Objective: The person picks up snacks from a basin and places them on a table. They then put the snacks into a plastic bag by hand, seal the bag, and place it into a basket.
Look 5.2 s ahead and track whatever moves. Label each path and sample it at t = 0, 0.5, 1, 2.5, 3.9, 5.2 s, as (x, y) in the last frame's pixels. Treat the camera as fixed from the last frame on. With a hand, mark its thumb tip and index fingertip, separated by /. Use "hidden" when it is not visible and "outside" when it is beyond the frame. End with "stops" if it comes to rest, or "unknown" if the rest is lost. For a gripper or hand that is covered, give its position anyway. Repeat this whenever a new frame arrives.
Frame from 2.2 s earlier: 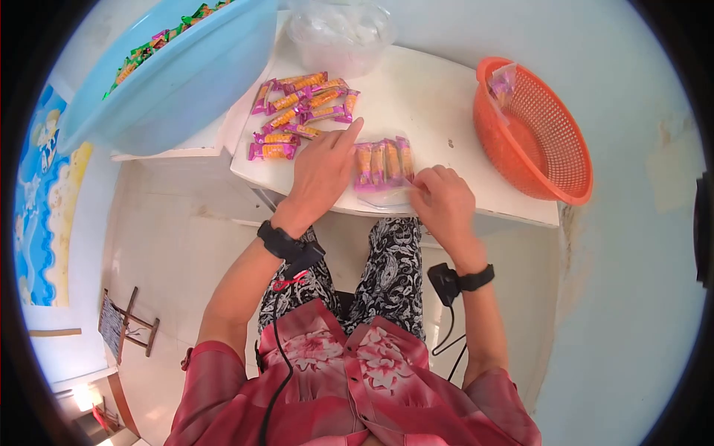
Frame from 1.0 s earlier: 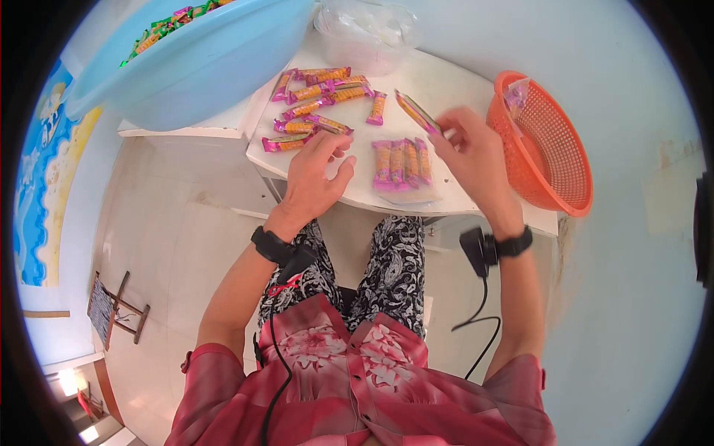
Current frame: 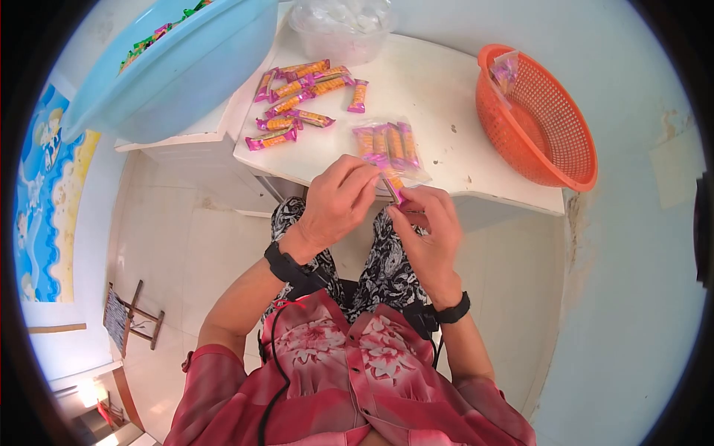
purple and orange wrapped snack: (394, 186) (376, 151) (367, 145) (367, 145) hidden hidden
purple and orange wrapped snack: (314, 118) (314, 118) (314, 118) (314, 118) (351, 96) (399, 171)
left hand: (370, 181)/(375, 171) (371, 185)/(374, 174) (358, 177)/(359, 155) (346, 156)/(344, 119) (325, 172)/(326, 155) (384, 169)/(385, 162)
right hand: (392, 213)/(403, 189) (389, 183)/(389, 175) (392, 187)/(393, 178) (407, 200)/(410, 166) (368, 117)/(379, 108) (396, 177)/(407, 175)

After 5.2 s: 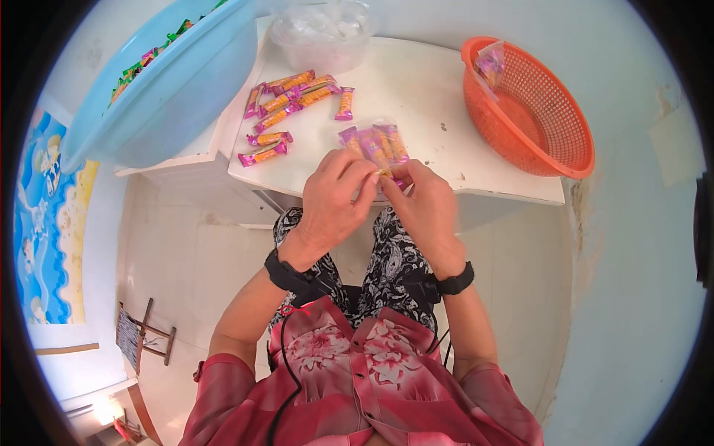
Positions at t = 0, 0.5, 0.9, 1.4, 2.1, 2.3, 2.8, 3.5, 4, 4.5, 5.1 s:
purple and orange wrapped snack: (387, 175) (371, 154) (368, 151) hidden hidden hidden hidden hidden hidden hidden hidden
purple and orange wrapped snack: (269, 138) (269, 138) (269, 138) (270, 138) (389, 220) (420, 194) (398, 183) (379, 146) hidden hidden hidden
purple and orange wrapped snack: (263, 154) (263, 154) (263, 154) (263, 154) (263, 154) (263, 154) (263, 154) (263, 154) (263, 154) (282, 144) (396, 213)
left hand: (371, 175)/(372, 168) (348, 165)/(343, 140) (338, 166)/(337, 142) (259, 166)/(259, 146) (365, 225)/(380, 201) (368, 195)/(372, 159) (373, 166)/(375, 158) (376, 169)/(380, 162) (309, 156)/(310, 138) (277, 156)/(280, 135) (381, 221)/(410, 173)
right hand: (385, 181)/(396, 178) (386, 180)/(396, 164) (401, 181)/(409, 169) (412, 189)/(416, 182) (399, 232)/(404, 218) (430, 222)/(438, 211) (408, 209)/(411, 201) (394, 174)/(396, 167) (408, 185)/(409, 173) (413, 205)/(409, 194) (401, 232)/(407, 210)

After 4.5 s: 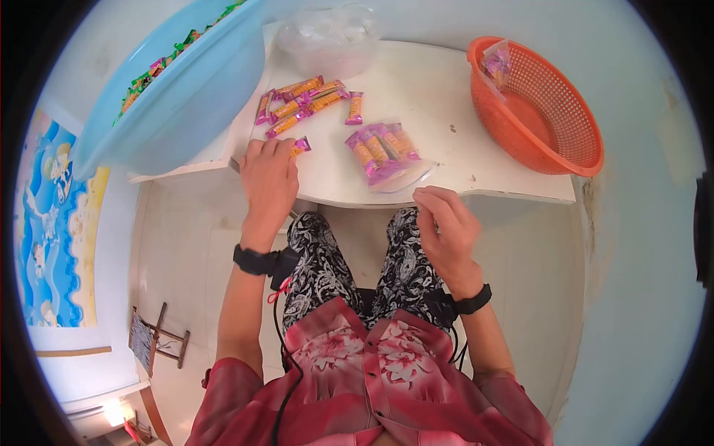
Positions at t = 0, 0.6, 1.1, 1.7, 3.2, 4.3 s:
clear zip bag of snacks: (386, 155) (386, 155) (401, 147) (411, 151) (394, 155) (387, 153)
purple and orange wrapped snack: (293, 149) (410, 215) (440, 195) (435, 169) hidden hidden
left hand: (289, 162)/(292, 141) (393, 222)/(420, 174) (402, 176)/(408, 157) (414, 159)/(413, 157) (353, 189)/(368, 152) (350, 154)/(358, 125)
right hand: (424, 206)/(420, 196) (413, 233)/(418, 212) (440, 216)/(452, 212) (422, 183)/(435, 178) (451, 189)/(448, 159) (425, 132)/(431, 130)

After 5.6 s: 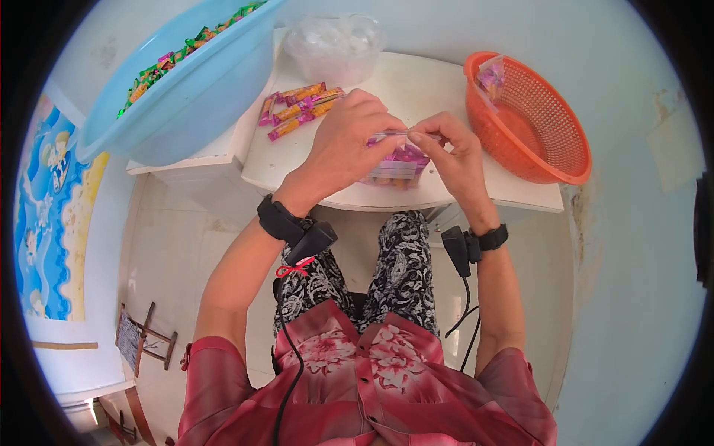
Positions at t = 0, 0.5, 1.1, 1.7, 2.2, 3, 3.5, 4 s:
clear zip bag of snacks: (397, 162) (390, 161) (387, 164) (373, 167) (387, 159) (390, 158) (389, 161) (392, 155)
left hand: (396, 141)/(395, 129) (388, 141)/(377, 138) (370, 140)/(362, 142) (367, 155)/(354, 149) (368, 139)/(363, 136) (352, 135)/(346, 133) (347, 144)/(336, 142) (350, 131)/(350, 116)
right hand: (412, 138)/(415, 137) (423, 141)/(426, 140) (429, 136)/(431, 141) (387, 140)/(390, 132) (409, 143)/(410, 139) (432, 141)/(434, 140) (432, 146)/(435, 148) (437, 138)/(436, 135)

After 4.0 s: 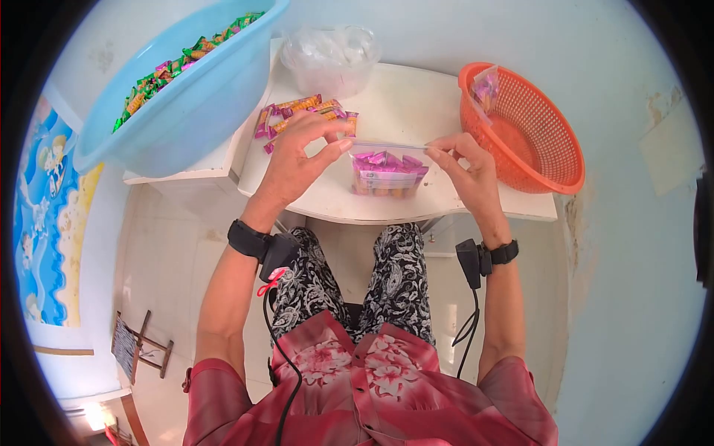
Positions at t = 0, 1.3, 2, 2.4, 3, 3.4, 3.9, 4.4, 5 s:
clear zip bag of snacks: (387, 171) (391, 169) (399, 139) (384, 176) (384, 176) (377, 174) (485, 167) (544, 106) (507, 104)
left hand: (346, 147)/(346, 132) (379, 145)/(370, 143) (370, 132)/(368, 125) (357, 209)/(367, 202) (356, 205)/(366, 198) (363, 183)/(370, 175) (367, 158)/(373, 131) (349, 155)/(355, 135) (341, 159)/(355, 136)
right hand: (431, 153)/(431, 150) (415, 148)/(420, 145) (432, 135)/(436, 131) (417, 214)/(413, 206) (404, 218)/(408, 199) (386, 190)/(391, 182) (507, 120)/(506, 126) (555, 81)/(560, 89) (519, 83)/(520, 88)

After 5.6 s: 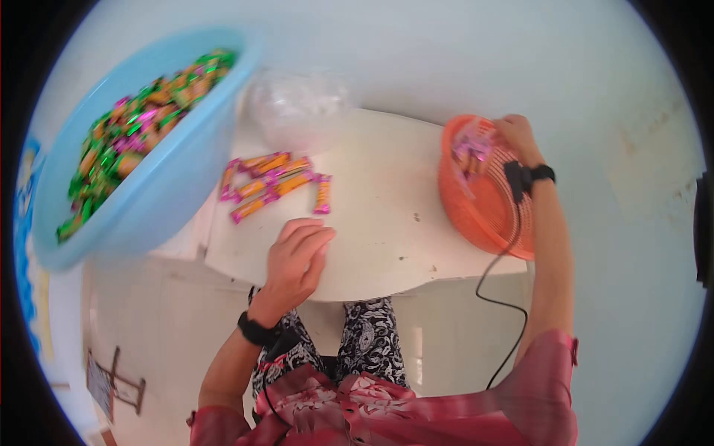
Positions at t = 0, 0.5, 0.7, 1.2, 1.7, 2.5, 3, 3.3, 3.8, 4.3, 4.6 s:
empty clear zip bag: hidden hidden (323, 94) (317, 89) (352, 235) (374, 271) (381, 274) (392, 247) (354, 261) (351, 262) (344, 257)
left hand: (321, 247)/(332, 232) (309, 244)/(314, 238) (311, 247)/(315, 241) (311, 245)/(314, 240) (297, 253)/(314, 215) (329, 291)/(332, 276) (329, 284)/(336, 271) (307, 248)/(303, 221) (344, 300)/(348, 285) (342, 286)/(344, 283) (333, 275)/(334, 267)
right hand: (492, 120)/(493, 128) (339, 105)/(345, 108) (325, 110)/(335, 108) (343, 81)/(345, 82) (403, 247)/(393, 247) (414, 292)/(412, 279) (418, 274)/(412, 257) (426, 274)/(427, 270) (370, 289)/(366, 281) (364, 301)/(366, 289) (361, 290)/(361, 276)

